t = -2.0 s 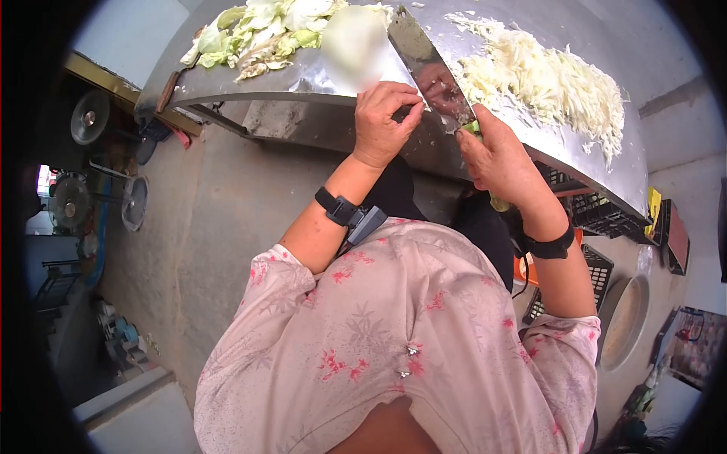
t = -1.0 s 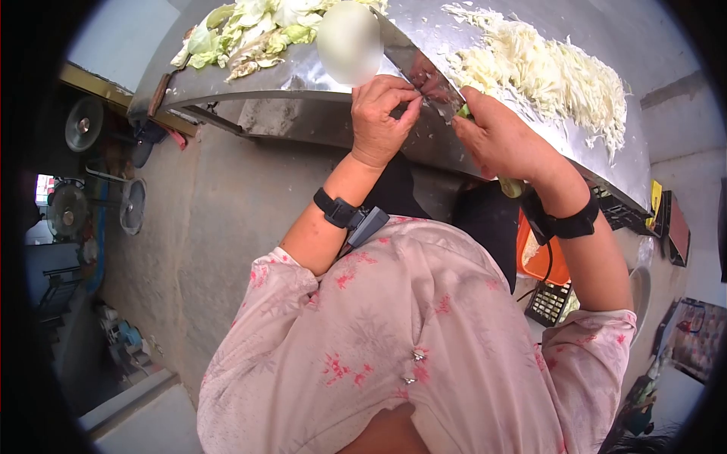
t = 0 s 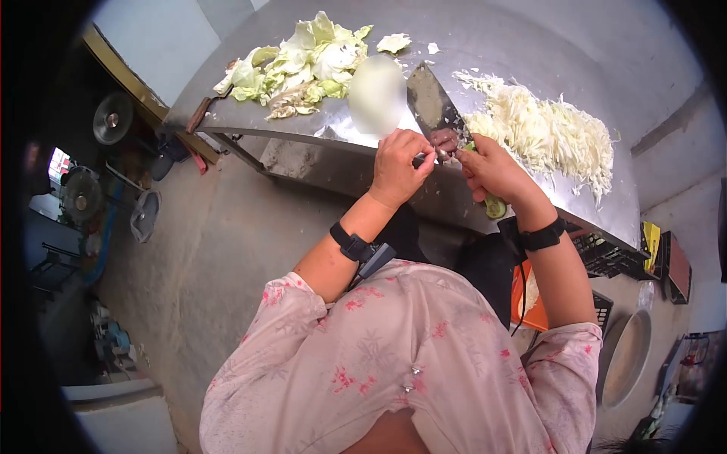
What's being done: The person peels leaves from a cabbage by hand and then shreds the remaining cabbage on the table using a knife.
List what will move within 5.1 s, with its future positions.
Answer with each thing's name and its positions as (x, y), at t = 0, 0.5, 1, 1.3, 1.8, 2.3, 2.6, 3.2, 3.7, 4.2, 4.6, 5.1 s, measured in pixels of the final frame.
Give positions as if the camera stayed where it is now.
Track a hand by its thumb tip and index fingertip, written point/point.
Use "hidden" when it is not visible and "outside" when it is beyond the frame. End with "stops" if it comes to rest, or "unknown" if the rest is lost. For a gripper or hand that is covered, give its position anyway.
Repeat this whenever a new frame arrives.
cleaver with green handle: (438, 113) (460, 109) (458, 102) (470, 98) (484, 113) (478, 115) (494, 115) (495, 123) (498, 120) (498, 121) (490, 119) (437, 105)
pale cabbage chunk: (376, 98) (376, 98) (376, 98) (376, 98) (376, 98) (376, 98) (381, 85) (430, 120) (437, 125) (429, 115) (403, 88) (409, 108)
left hand: (431, 155)/(427, 154) (442, 153)/(442, 146) (451, 153)/(447, 146) (450, 147)/(449, 142) (429, 131)/(441, 126) (382, 101)/(362, 72) (393, 107)/(380, 76) (432, 143)/(430, 111) (436, 153)/(432, 108) (421, 134)/(411, 90) (379, 81)/(385, 73) (383, 77)/(394, 91)
right hand: (458, 153)/(461, 160) (479, 150)/(474, 151) (468, 141)/(472, 148) (474, 144)/(480, 147) (471, 170)/(476, 161) (480, 164)/(481, 158) (489, 160)/(492, 157) (491, 160)/(494, 161) (491, 158)/(493, 160) (490, 159)/(493, 159) (483, 166)/(485, 160) (451, 162)/(460, 157)

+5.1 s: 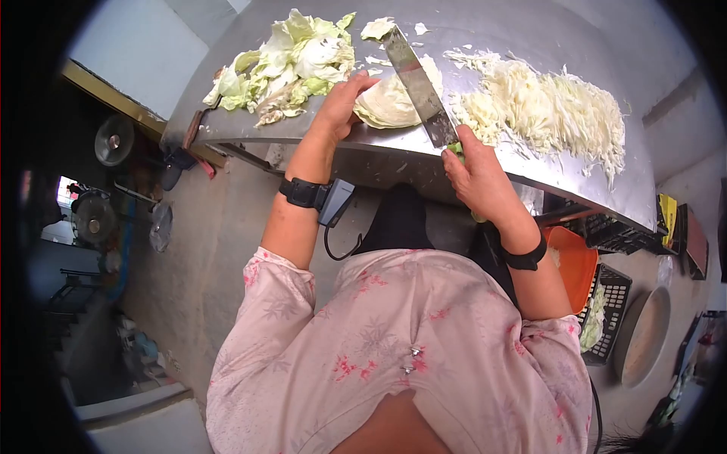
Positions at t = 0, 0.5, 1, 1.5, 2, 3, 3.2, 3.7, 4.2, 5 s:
cleaver with green handle: (423, 93) (419, 91) (410, 82) (406, 79) (405, 83) (397, 82) (409, 88) (396, 79) (402, 70) (472, 64)
pale cabbage chunk: (398, 98) (395, 96) (390, 99) (387, 99) (385, 100) (383, 101) (383, 104) (387, 100) (424, 83) (424, 83)
left hand: (364, 70)/(381, 81) (390, 96)/(369, 80) (387, 98)/(367, 89) (387, 99)/(366, 89) (387, 101)/(366, 91) (390, 101)/(368, 95) (393, 101)/(369, 94) (392, 106)/(370, 95) (361, 105)/(344, 87) (412, 111)/(407, 81)
right hand: (444, 155)/(454, 147) (441, 151)/(450, 144) (438, 148)/(445, 142) (431, 139)/(442, 131) (432, 139)/(438, 121) (425, 120)/(434, 124) (442, 114)/(451, 122) (418, 118)/(428, 121) (420, 120)/(428, 118) (453, 121)/(455, 104)

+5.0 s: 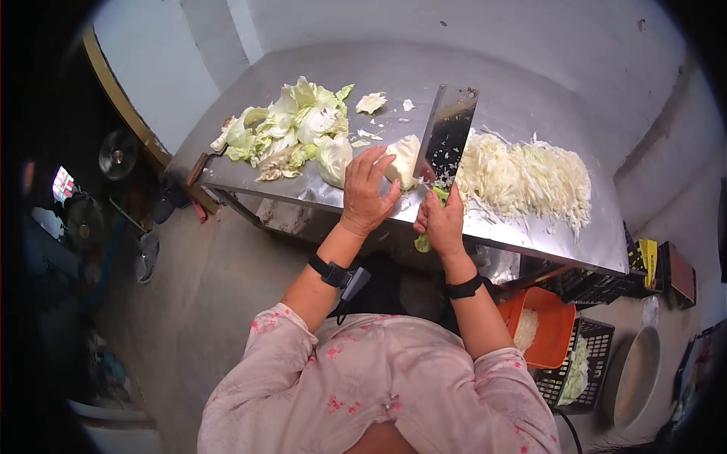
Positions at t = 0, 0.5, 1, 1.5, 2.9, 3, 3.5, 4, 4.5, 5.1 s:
cleaver with green handle: (445, 141) (444, 138) (446, 150) (434, 180) (468, 162) (461, 186) (506, 168) (489, 181) (470, 188) (476, 185)
pale cabbage chunk: (402, 160) (407, 161) (394, 166) (394, 168) (389, 169) (389, 171) (409, 175) (418, 180) (426, 196) (444, 182)
left hand: (393, 182)/(390, 155) (403, 168)/(387, 140) (394, 171)/(376, 142) (393, 170)/(380, 145) (389, 169)/(378, 148) (389, 169)/(378, 148) (419, 175)/(421, 157) (422, 158)/(419, 133) (433, 177)/(420, 168) (439, 162)/(438, 153)
right hand: (427, 191)/(430, 176) (424, 192)/(428, 184) (430, 194)/(432, 188) (435, 225)/(436, 220) (488, 202)/(484, 199) (489, 221)/(486, 217) (505, 209)/(507, 201) (480, 233)/(484, 225) (463, 239)/(464, 231) (472, 235)/(473, 223)

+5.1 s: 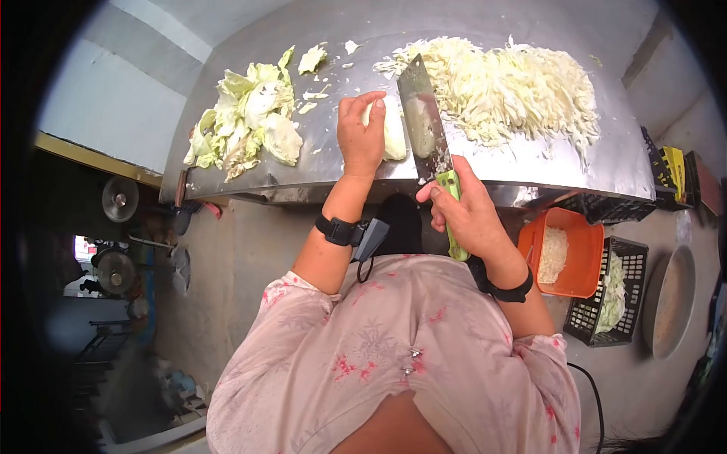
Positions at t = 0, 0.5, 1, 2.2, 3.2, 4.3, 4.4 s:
cleaver with green handle: (425, 123) (412, 127) (406, 119) (384, 70) (373, 72) (385, 126) (379, 130)
pale cabbage chunk: (389, 128) (388, 141) (382, 152) (347, 142) (358, 141) (378, 145) (377, 147)
left hand: (382, 104)/(381, 94) (379, 120)/(376, 103) (365, 117)/(375, 105) (375, 138)/(363, 110) (371, 129)/(365, 106) (384, 146)/(376, 134) (387, 149)/(375, 134)
right hand: (431, 187)/(434, 168) (429, 194)/(426, 170) (396, 177)/(413, 140) (404, 133)/(417, 97) (390, 124)/(396, 95) (418, 205)/(416, 162) (415, 210)/(410, 165)

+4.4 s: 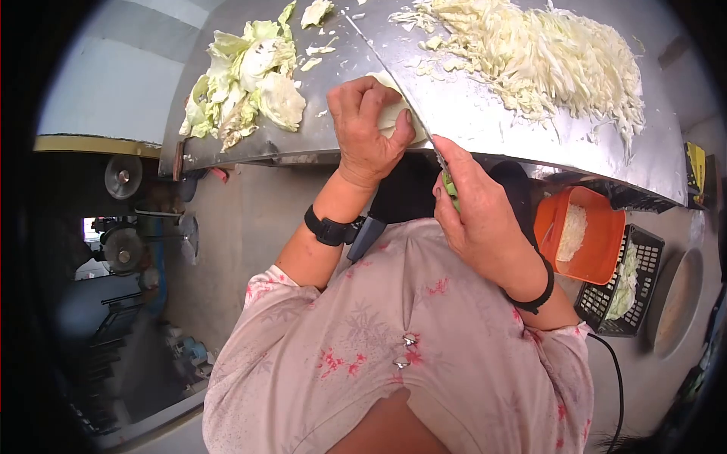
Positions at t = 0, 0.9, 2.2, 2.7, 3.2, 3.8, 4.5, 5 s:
cleaver with green handle: (400, 91) (424, 94) (408, 81) (414, 89) (407, 88) (397, 84) (386, 74) (391, 80)
left hand: (408, 113)/(394, 95) (409, 114)/(399, 102) (408, 109)/(397, 100) (405, 106)/(394, 95) (406, 106)/(393, 96) (402, 102)/(390, 93) stops
right hand: (442, 193)/(440, 137) (457, 172)/(451, 131) (445, 120)/(455, 125) (448, 157)/(458, 145) (441, 149)/(439, 124) (439, 137)/(434, 118) (423, 112)/(439, 116) (434, 143)/(447, 132)

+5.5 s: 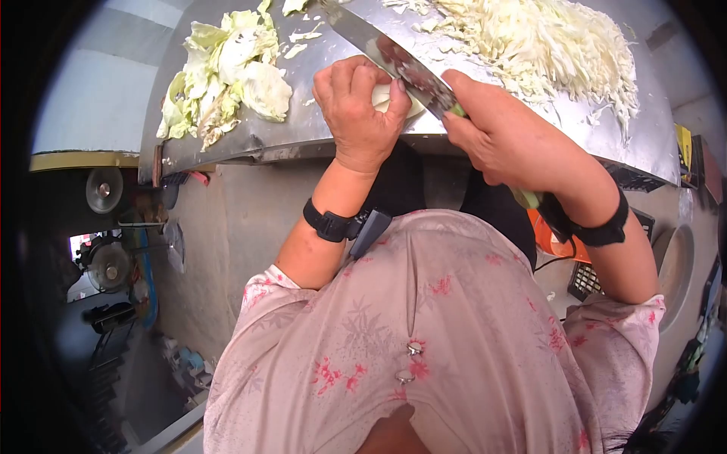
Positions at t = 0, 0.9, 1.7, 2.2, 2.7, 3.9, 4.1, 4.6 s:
cleaver with green handle: (395, 61) (394, 57) (385, 60) (373, 59) (385, 41) (365, 70) (371, 77) (396, 70)
pale cabbage chunk: (391, 96) (391, 97) (389, 98) (387, 98) (384, 101) (371, 101) (370, 101) (382, 99)
left hand: (398, 82)/(383, 79) (397, 80)/(383, 82) (395, 82)/(382, 82) (396, 86)/(386, 83) (385, 93)/(382, 82) (388, 97)/(371, 88) (389, 94)/(372, 87) (382, 91)/(377, 87)
right hand: (449, 119)/(458, 113) (444, 116)/(455, 106) (436, 115)/(429, 96) (427, 110)/(439, 114) (430, 89)/(438, 90) (437, 151)/(434, 133) (444, 156)/(442, 138) (450, 130)/(446, 110)

